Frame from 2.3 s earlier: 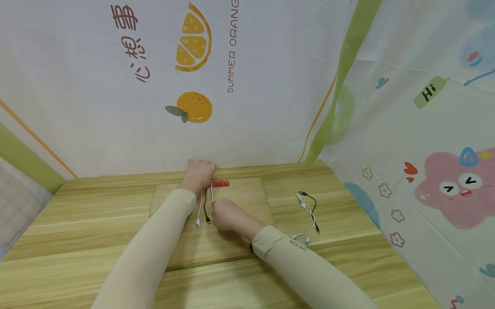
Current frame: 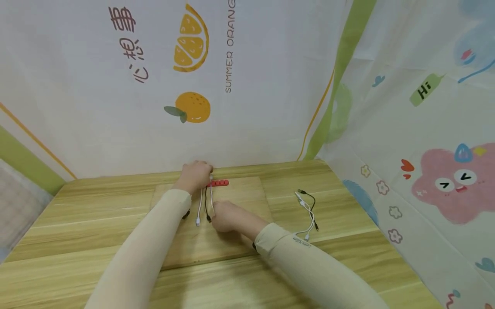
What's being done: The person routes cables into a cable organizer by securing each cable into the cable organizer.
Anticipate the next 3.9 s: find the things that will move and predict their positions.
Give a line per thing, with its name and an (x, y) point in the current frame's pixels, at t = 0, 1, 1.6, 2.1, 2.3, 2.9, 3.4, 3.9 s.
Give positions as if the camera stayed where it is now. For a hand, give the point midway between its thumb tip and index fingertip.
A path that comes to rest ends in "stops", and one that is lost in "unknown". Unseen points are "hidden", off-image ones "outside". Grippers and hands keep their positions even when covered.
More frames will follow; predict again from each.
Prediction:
white cable: (212, 197) (204, 213) stops
left hand: (207, 175) (196, 185) (185, 206) (190, 211) (189, 212) (192, 214) stops
right hand: (212, 218) (212, 209) (221, 215) (249, 211) (269, 209) (302, 211) (309, 216) (310, 217)

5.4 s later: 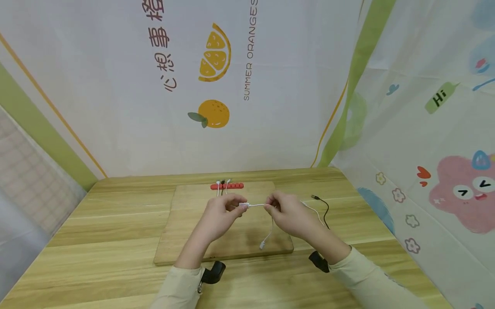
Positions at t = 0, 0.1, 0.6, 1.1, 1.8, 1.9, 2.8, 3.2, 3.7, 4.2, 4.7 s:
white cable: (265, 205) (263, 206) (257, 206) (249, 207) (240, 197) (239, 197) (234, 190) (233, 189) (233, 191) stops
left hand: (244, 205) (243, 204) (238, 198) (230, 188) (231, 179) (233, 178) (231, 176) (232, 174) (231, 176) (232, 177) (228, 180)
right hand: (262, 210) (260, 210) (253, 214) (248, 223) (241, 218) (240, 216) (232, 209) (234, 209) (232, 209) stops

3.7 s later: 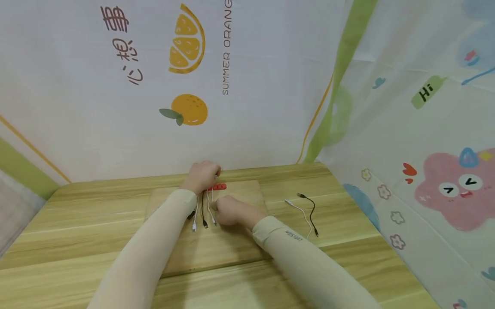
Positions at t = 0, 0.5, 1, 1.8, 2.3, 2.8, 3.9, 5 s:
white cable: (212, 196) (214, 196) (214, 198) (215, 200) (215, 202) (207, 207) stops
left hand: (212, 176) (213, 177) (209, 181) (212, 181) (211, 178) (213, 178) (274, 204) (287, 206)
right hand: (213, 214) (209, 211) (211, 214) (206, 215) (208, 214) (214, 215) (298, 231) (304, 242)

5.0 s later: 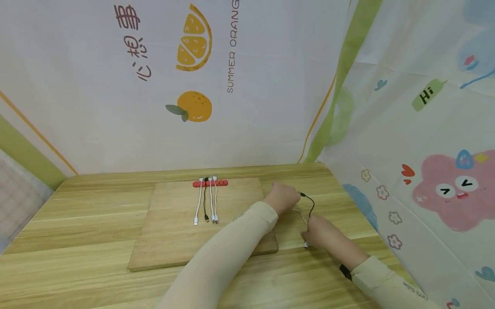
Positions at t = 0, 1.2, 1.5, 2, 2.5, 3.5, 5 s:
white cable: (304, 219) (290, 208) (277, 202) (260, 199) (240, 198) (216, 192) (218, 192)
left hand: (287, 203) (272, 186) (265, 180) (250, 178) (235, 177) (212, 173) (216, 174)
right hand: (303, 239) (295, 227) (284, 221) (262, 214) (243, 214) (215, 217) (218, 216)

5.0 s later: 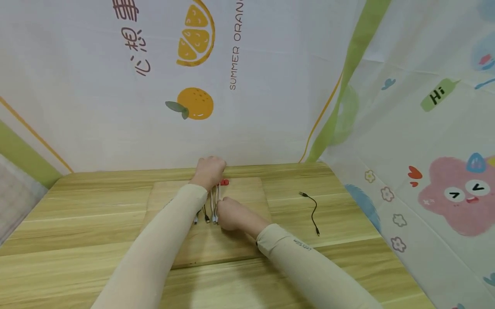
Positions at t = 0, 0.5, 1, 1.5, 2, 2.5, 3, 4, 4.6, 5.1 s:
white cable: (220, 192) (219, 196) (221, 196) (220, 198) (221, 199) (220, 208) stops
black cable: (314, 209) (314, 209) (314, 209) (314, 209) (314, 209) (314, 209) (314, 209) (314, 209) (316, 217) (317, 219)
left hand: (216, 173) (220, 176) (218, 176) (217, 175) (209, 175) (192, 180) (191, 184) (217, 209) (221, 239) (216, 248)
right hand: (219, 217) (219, 216) (215, 216) (213, 217) (213, 217) (211, 209) (211, 214) (243, 216) (313, 237) (319, 230)

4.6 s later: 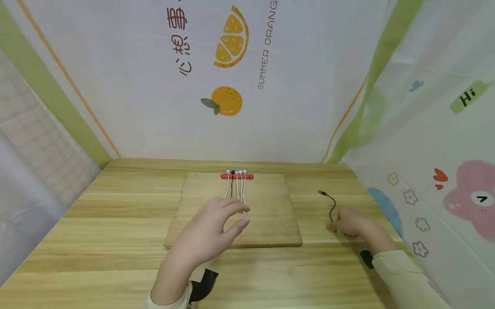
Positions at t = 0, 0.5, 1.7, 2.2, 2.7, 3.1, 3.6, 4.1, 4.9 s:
black cable: (333, 209) (334, 210) (261, 237) (255, 227) (258, 208) (254, 192) stops
left hand: (246, 217) (241, 225) (243, 228) (223, 211) (231, 184) (249, 162) (247, 171) stops
right hand: (330, 229) (336, 223) (283, 252) (284, 249) (276, 234) (256, 224) (255, 213) stops

